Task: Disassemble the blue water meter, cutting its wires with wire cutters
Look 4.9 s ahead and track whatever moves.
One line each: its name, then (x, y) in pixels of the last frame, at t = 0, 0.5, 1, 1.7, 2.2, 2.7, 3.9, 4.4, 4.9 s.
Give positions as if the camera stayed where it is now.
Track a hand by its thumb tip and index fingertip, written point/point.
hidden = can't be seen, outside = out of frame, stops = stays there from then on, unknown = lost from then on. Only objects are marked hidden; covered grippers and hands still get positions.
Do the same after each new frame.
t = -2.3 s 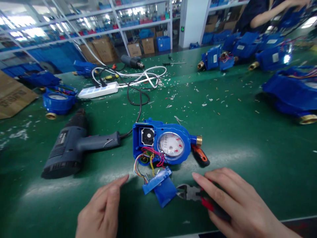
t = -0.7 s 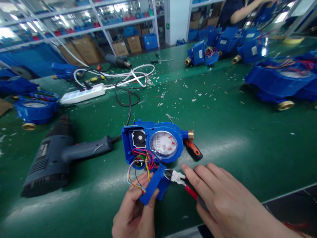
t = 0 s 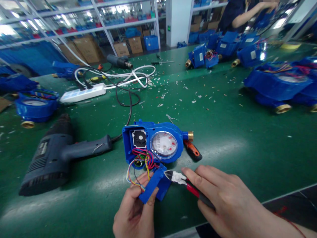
red-handled wire cutters: (189, 184) (187, 184) (186, 182) (188, 184) (194, 181) (186, 180) (193, 180) (185, 187) (187, 188)
blue plastic wired meter module: (155, 185) (155, 185) (155, 185) (156, 184) (153, 188) (150, 189) (150, 192) (152, 187) (153, 186)
left hand: (154, 187)/(150, 188) (154, 188)/(150, 191) (154, 189)/(149, 191) (154, 190)/(149, 189) (148, 185)/(145, 180) (144, 184)/(144, 179) (146, 187)/(142, 186) (149, 187)/(145, 189) (153, 186)/(148, 192)
right hand: (203, 190)/(182, 173) (205, 196)/(179, 171) (205, 199)/(182, 169) (204, 194)/(183, 175) (211, 187)/(187, 168) (195, 181)/(175, 168) (208, 180)/(186, 176) (197, 201)/(180, 170) (204, 211)/(181, 172)

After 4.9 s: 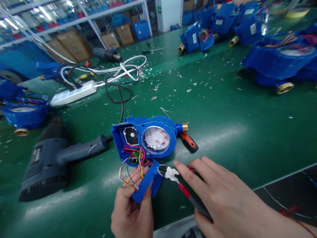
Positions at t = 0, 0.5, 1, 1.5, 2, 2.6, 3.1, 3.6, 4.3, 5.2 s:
red-handled wire cutters: (182, 180) (181, 178) (180, 176) (197, 175) (183, 184) (177, 184) (176, 182) (176, 182) (171, 182) (184, 183)
blue plastic wired meter module: (148, 182) (147, 182) (149, 183) (152, 191) (155, 202) (153, 201) (154, 205) (156, 204) (155, 209) (155, 200)
left hand: (149, 181)/(143, 189) (148, 179)/(145, 186) (148, 180)/(145, 188) (146, 182)/(139, 178) (148, 200)/(144, 185) (144, 198)/(141, 184) (144, 203)/(144, 185) (144, 197)/(143, 186) (146, 201)/(146, 186) (147, 186)/(141, 177)
right hand: (200, 201)/(175, 166) (200, 190)/(172, 164) (196, 182)/(172, 165) (204, 187)/(188, 162) (195, 179)/(172, 173) (184, 178)/(168, 171) (184, 177)/(164, 170) (185, 181)/(163, 170) (182, 179)/(161, 172) (192, 185)/(169, 172)

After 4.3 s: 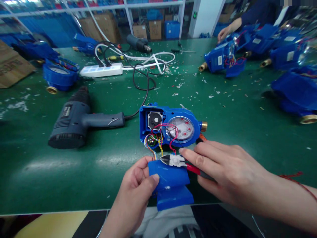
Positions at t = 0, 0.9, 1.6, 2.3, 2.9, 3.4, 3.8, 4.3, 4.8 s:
red-handled wire cutters: (188, 165) (198, 170) (195, 172) (196, 171) (192, 171) (193, 166) (176, 154) (175, 154) (182, 151)
blue plastic wired meter module: (170, 182) (166, 178) (169, 178) (173, 178) (170, 176) (168, 178) (156, 172) (136, 160) (137, 157)
left hand: (165, 172)/(161, 163) (163, 163)/(155, 156) (163, 182)/(159, 158) (170, 187)/(150, 143) (183, 200)/(153, 158) (176, 200)/(157, 157) (153, 187)/(143, 148) (105, 164)/(121, 134) (142, 172)/(133, 136)
right hand: (197, 166)/(180, 154) (203, 174)/(186, 157) (205, 176)/(191, 158) (206, 169)/(190, 155) (199, 166)/(187, 159) (203, 165)/(188, 153) (177, 167)/(159, 142) (174, 169)/(153, 152) (184, 152)/(167, 140)

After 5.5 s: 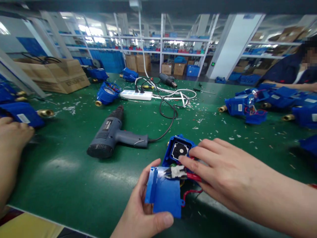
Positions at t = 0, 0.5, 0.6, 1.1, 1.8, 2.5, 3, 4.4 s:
right hand: (191, 172)/(180, 158) (197, 180)/(183, 166) (194, 181)/(181, 167) (193, 176)/(178, 165) (190, 172)/(182, 168) (197, 175)/(180, 166) (191, 175)/(181, 168) (187, 172)/(180, 170)

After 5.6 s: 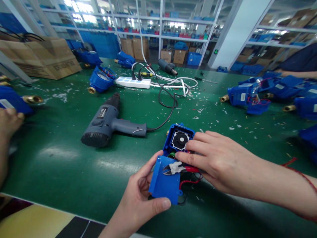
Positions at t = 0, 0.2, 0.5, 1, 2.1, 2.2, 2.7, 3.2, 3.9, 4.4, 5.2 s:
red-handled wire cutters: (186, 166) (186, 166) (186, 168) (193, 190) (182, 167) (182, 168) (185, 163) (181, 169) (192, 147) (182, 174) (177, 180)
left hand: (172, 203)/(163, 153) (172, 204)/(162, 153) (173, 205)/(162, 153) (175, 201)/(161, 152) (174, 196)/(158, 154) (175, 196)/(158, 154) (174, 198)/(159, 154) (174, 196)/(157, 154) (175, 198)/(157, 155) (177, 193)/(155, 154) (179, 189)/(150, 155)
right hand: (191, 166)/(177, 159) (190, 166)/(178, 160) (190, 166)/(179, 161) (196, 182)/(181, 175) (185, 164)/(177, 158) (186, 163)/(178, 159) (194, 162)/(180, 150) (188, 169)/(174, 156) (198, 153)/(186, 139) (194, 182)/(175, 155) (187, 187)/(174, 164)

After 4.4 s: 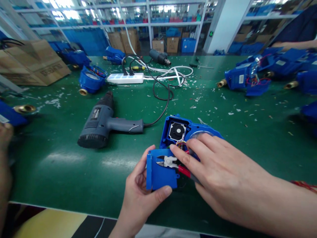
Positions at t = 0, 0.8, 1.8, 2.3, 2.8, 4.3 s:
red-handled wire cutters: (180, 165) (175, 171) (180, 160) (251, 146) (245, 160) (261, 163)
blue plastic wired meter module: (161, 170) (158, 171) (159, 181) (159, 178) (165, 185) (192, 186)
left hand: (176, 184)/(153, 148) (177, 180)/(147, 150) (178, 183)/(148, 159) (169, 212)/(148, 156) (172, 179)/(171, 173) (183, 179)/(177, 177)
right hand: (193, 171)/(172, 148) (186, 177)/(171, 156) (193, 162)/(178, 146) (245, 156)/(239, 132) (250, 156)/(245, 158) (208, 183)/(210, 174)

